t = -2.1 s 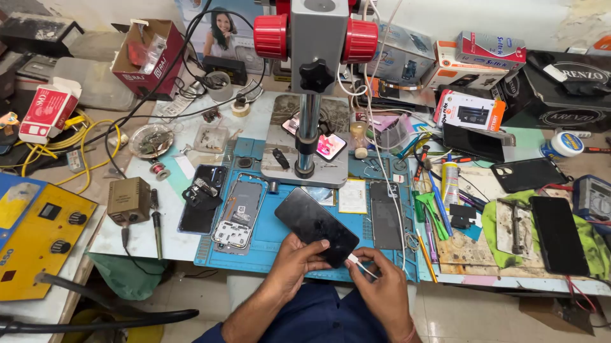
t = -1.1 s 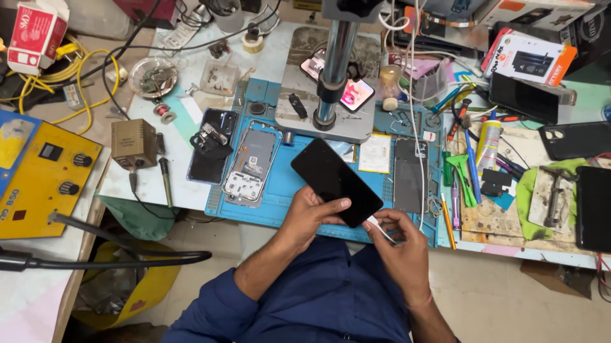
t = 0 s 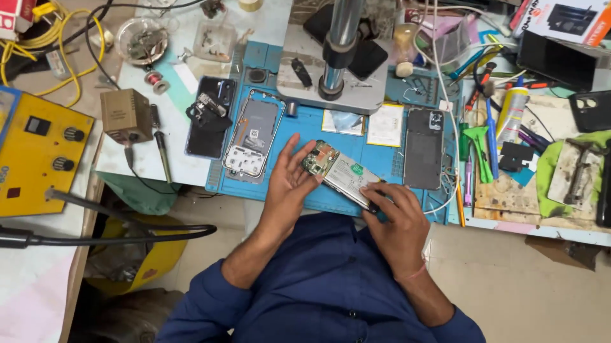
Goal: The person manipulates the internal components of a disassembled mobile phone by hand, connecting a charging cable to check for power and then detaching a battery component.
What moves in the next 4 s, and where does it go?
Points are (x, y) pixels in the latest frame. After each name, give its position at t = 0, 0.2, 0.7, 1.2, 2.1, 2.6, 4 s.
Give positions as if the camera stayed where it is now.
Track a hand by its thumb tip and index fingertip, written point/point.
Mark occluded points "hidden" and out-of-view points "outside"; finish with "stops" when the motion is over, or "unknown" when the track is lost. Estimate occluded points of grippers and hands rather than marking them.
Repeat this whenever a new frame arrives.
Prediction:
black smartphone with exposed battery and circuit board: (344, 175) (341, 171) (342, 176) (344, 181) (360, 168) (349, 165) (339, 177)
white charging cable: (449, 119) (446, 116) (444, 118) (444, 118) (442, 122) (422, 133) (426, 121)
left hand: (320, 178)/(299, 134) (322, 181)/(299, 132) (321, 153)/(306, 135) (326, 160)/(310, 137) (330, 155)/(308, 120) (353, 186)/(352, 168) (328, 199)/(322, 174)
right hand: (365, 210)/(365, 190) (355, 212)/(360, 191) (355, 213)/(358, 197) (356, 215)/(360, 200) (380, 184)/(386, 170) (383, 193)/(384, 174) (372, 185)/(366, 166)

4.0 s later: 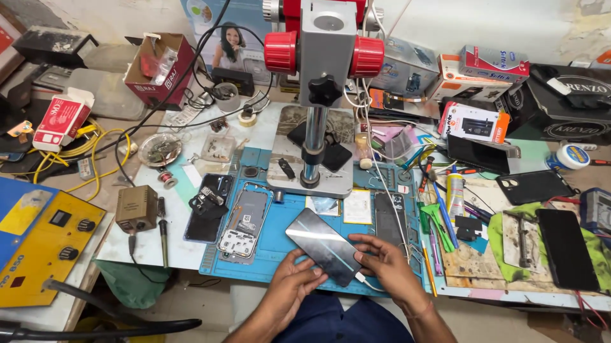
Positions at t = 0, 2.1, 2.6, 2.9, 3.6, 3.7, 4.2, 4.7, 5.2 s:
black smartphone with exposed battery and circuit board: (326, 247) (321, 257) (321, 257) (321, 257) (321, 257) (321, 257) (321, 257) (321, 257) (309, 242)
white charging cable: (390, 195) (393, 207) stops
left hand: (317, 269)/(311, 248) outside (425, 236)/(425, 232) (456, 169)/(454, 166) (438, 124)/(436, 128) (431, 130)/(429, 134) (461, 255)/(456, 254) outside (301, 252)/(294, 232)
right hand: (356, 254)/(349, 238) outside/(270, 332) (316, 292)/(307, 262) outside outside outside outside outside (346, 265)/(346, 248)

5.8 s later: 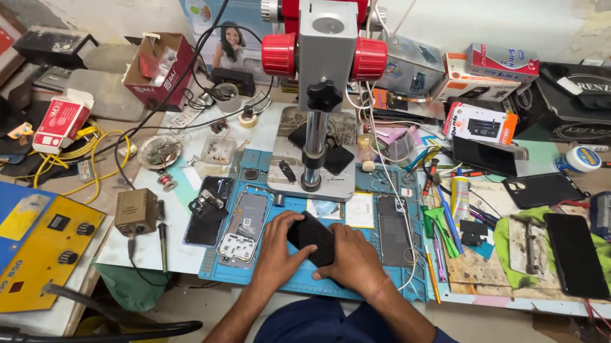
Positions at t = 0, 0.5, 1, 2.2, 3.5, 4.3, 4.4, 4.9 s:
black smartphone with exposed battery and circuit board: (316, 240) (316, 246) (324, 256) (301, 247) (303, 250) stops
white charging cable: (398, 198) (398, 198) (398, 198) (397, 201) (391, 214) (392, 217) stops
left hand: (313, 250)/(300, 216) (313, 251)/(296, 212) (311, 256)/(299, 218) (301, 222)/(321, 223) (306, 227)/(331, 215) (303, 231)/(330, 215) (304, 231)/(330, 215) (310, 238)/(332, 218)
right hand: (315, 280)/(332, 227) (315, 282)/(329, 227) (333, 267)/(332, 247) (324, 276)/(319, 260) (321, 236)/(318, 226) (320, 237)/(319, 229) stops

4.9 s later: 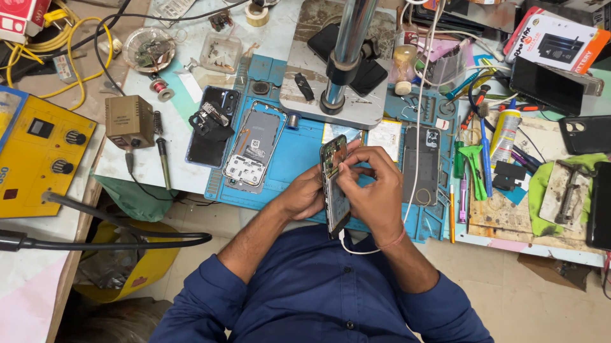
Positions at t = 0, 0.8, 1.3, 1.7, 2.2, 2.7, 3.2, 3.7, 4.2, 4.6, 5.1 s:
left hand: (330, 165)/(356, 143) (331, 169)/(356, 156) (330, 169)/(360, 148) (332, 169)/(358, 150) (335, 168)/(360, 170) (332, 166)/(357, 147) (331, 172)/(358, 158) (328, 170)/(360, 151) (327, 173)/(358, 154) stops
right hand: (342, 166)/(346, 159) (343, 167)/(363, 150) (351, 167)/(365, 152) (351, 167)/(363, 152) (352, 165)/(364, 156) (355, 171)/(364, 160) (347, 171)/(361, 158) (352, 169)/(368, 154) (353, 167)/(365, 156) (351, 170)/(363, 163) (350, 169)/(355, 167)

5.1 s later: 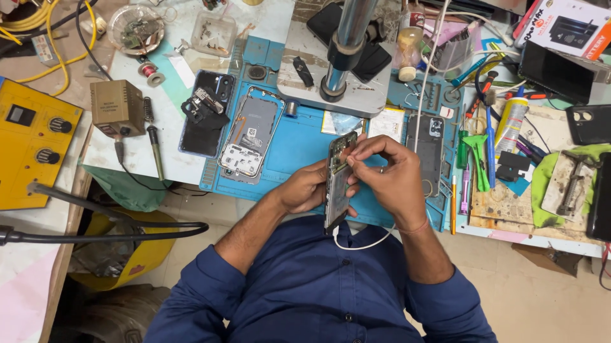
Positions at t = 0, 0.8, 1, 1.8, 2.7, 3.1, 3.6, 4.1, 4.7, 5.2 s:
black smartphone with exposed battery and circuit board: (339, 183) (340, 183) (342, 186) (337, 189) (358, 210) (355, 200) (345, 168) (345, 177) stops
white charging cable: (417, 133) (423, 135) (427, 137) (426, 141) (459, 134) (450, 139) (457, 125) stops
left hand: (335, 161)/(358, 142) (326, 166)/(338, 156) (325, 166)/(336, 161) (325, 175)/(329, 161) (343, 198)/(336, 187) (324, 189)/(338, 182) (331, 167)/(320, 126) (349, 180)/(356, 150) (346, 176)/(352, 155) (345, 188)/(357, 153)
right hand: (352, 158)/(357, 156) (339, 216)/(350, 186) (350, 215)/(353, 194) (347, 219)/(348, 194) (371, 247)/(374, 224) (383, 222)/(373, 202) (363, 175)/(362, 159) (355, 176)/(354, 159) (363, 179)/(367, 156) (367, 181)/(371, 155)

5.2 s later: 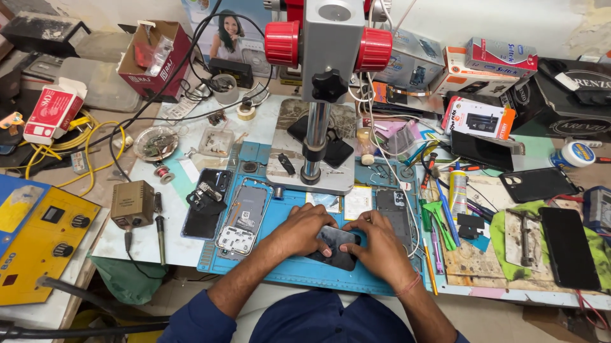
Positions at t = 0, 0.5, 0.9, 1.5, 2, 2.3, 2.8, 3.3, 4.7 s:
black smartphone with exposed battery and circuit board: (327, 246) (328, 247) (324, 251) (325, 258) (326, 257) (327, 256) (317, 242) stops
white charging cable: (404, 191) (404, 191) (404, 191) (396, 209) stops
left hand: (327, 259)/(334, 227) (328, 261)/(332, 231) (329, 255)/(333, 239) (329, 262)/(334, 245) (329, 261)/(333, 240) (329, 261)/(327, 240) (313, 336)/(309, 335) outside (304, 240)/(305, 230)
right hand: (344, 249)/(344, 226) (343, 252)/(342, 231) (347, 264)/(349, 234) (375, 289)/(369, 279) (371, 284)/(368, 275) (371, 281)/(367, 272) (362, 324)/(366, 320) outside (325, 278)/(324, 250)

